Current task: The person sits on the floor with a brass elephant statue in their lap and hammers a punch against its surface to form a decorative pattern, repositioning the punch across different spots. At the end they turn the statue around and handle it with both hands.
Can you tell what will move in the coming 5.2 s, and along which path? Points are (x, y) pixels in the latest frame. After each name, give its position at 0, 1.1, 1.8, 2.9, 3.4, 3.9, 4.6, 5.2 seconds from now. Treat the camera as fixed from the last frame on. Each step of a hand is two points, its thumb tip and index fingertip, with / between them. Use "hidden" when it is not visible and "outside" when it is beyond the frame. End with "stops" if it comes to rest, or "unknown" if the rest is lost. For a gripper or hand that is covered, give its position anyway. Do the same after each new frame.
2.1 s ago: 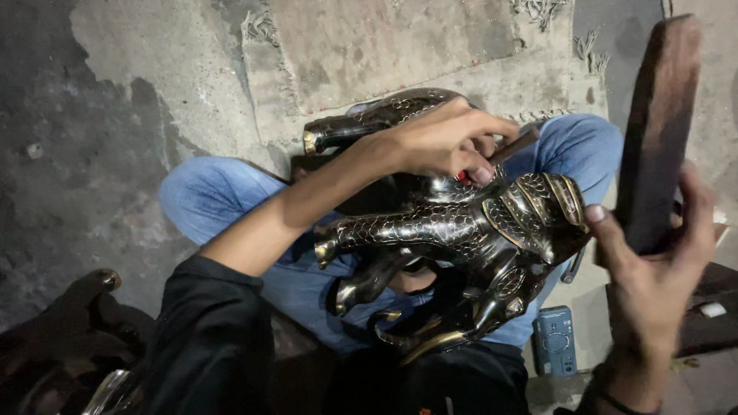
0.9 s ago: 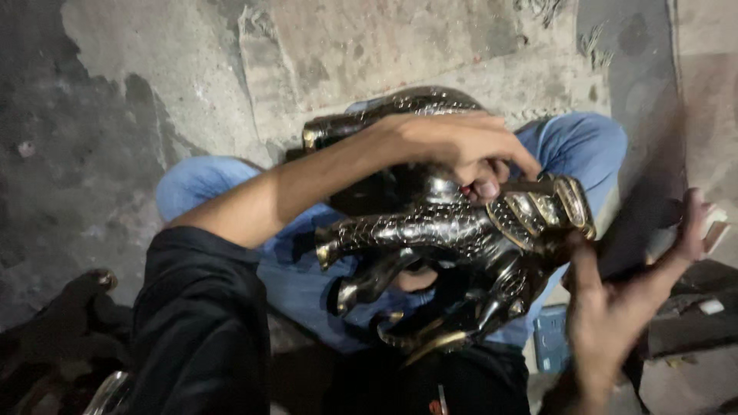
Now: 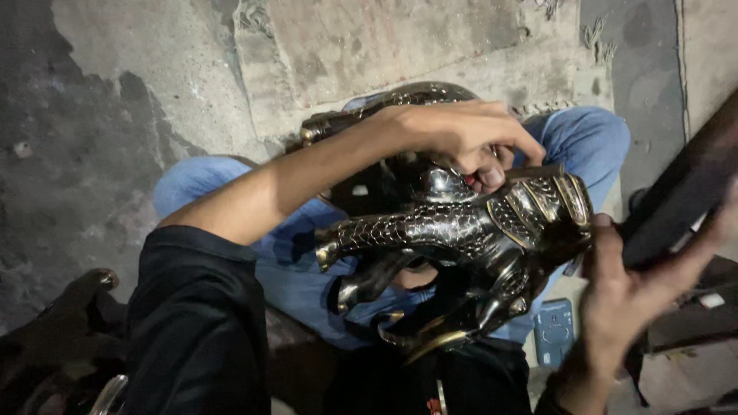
metal punch: (525, 174) (502, 128) (472, 119) (450, 134) (495, 127) (513, 155) (515, 179) (521, 163)
flat wooden mallet stick: (686, 184) (644, 80) (500, 79) (486, 69) (671, 142) (686, 223) (652, 207) (606, 185)
left hand: (492, 170)/(526, 182) (486, 152)/(511, 109) (464, 142)/(468, 109) (456, 145)/(451, 133) (487, 157)/(506, 125) (486, 161)/(530, 143) (485, 181)/(530, 177) (485, 174)/(510, 174)
right hand: (582, 237)/(627, 187) (562, 173)/(603, 99) (560, 121)/(524, 42) (568, 114)/(542, 40) (599, 211)/(683, 174) (637, 217)/(635, 226) (562, 252)/(634, 221) (542, 246)/(619, 214)

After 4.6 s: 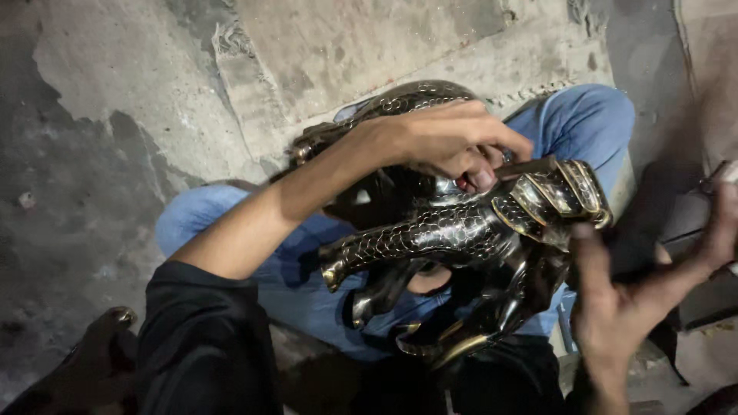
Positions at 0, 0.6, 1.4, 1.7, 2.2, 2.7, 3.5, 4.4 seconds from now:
metal punch: (519, 171) (523, 155) (520, 171) (522, 162) (498, 128) (491, 123) (440, 113) (419, 122)
flat wooden mallet stick: (669, 184) (616, 167) (651, 160) (682, 166) (703, 90) (643, 66) (451, 25) (474, 31)
left hand: (487, 176)/(535, 167) (487, 169)/(513, 167) (477, 167)/(517, 180) (504, 155)/(508, 165) (478, 143)/(508, 114) (473, 142)/(493, 114) (445, 128)/(441, 109) (435, 138)/(422, 126)
right hand: (578, 241)/(651, 201) (555, 238)/(633, 196) (571, 226)/(667, 180) (580, 244)/(635, 174) (625, 190)/(700, 123) (604, 140)/(662, 51) (534, 85)/(470, 19) (540, 89)/outside

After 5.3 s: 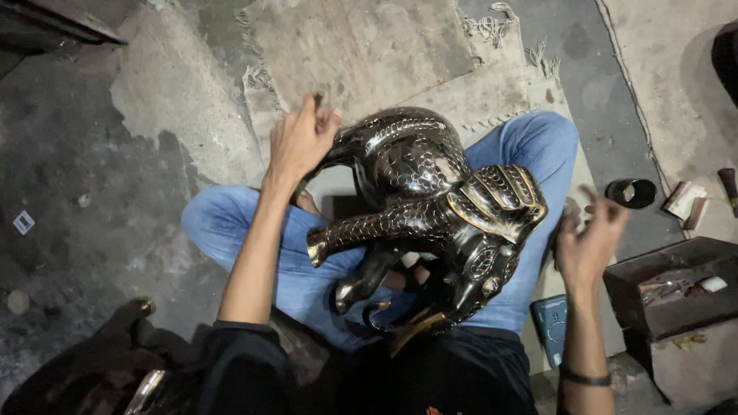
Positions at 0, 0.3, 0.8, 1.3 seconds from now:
metal punch: (318, 106) (332, 114) (330, 122) hidden
left hand: (345, 105)/(324, 100) (361, 112)/(338, 111) (358, 110)/(343, 133) (341, 119)/(330, 138)
right hand: (567, 195)/(583, 172) (557, 183)/(536, 188) (553, 186)/(529, 202) (572, 160)/(559, 184)

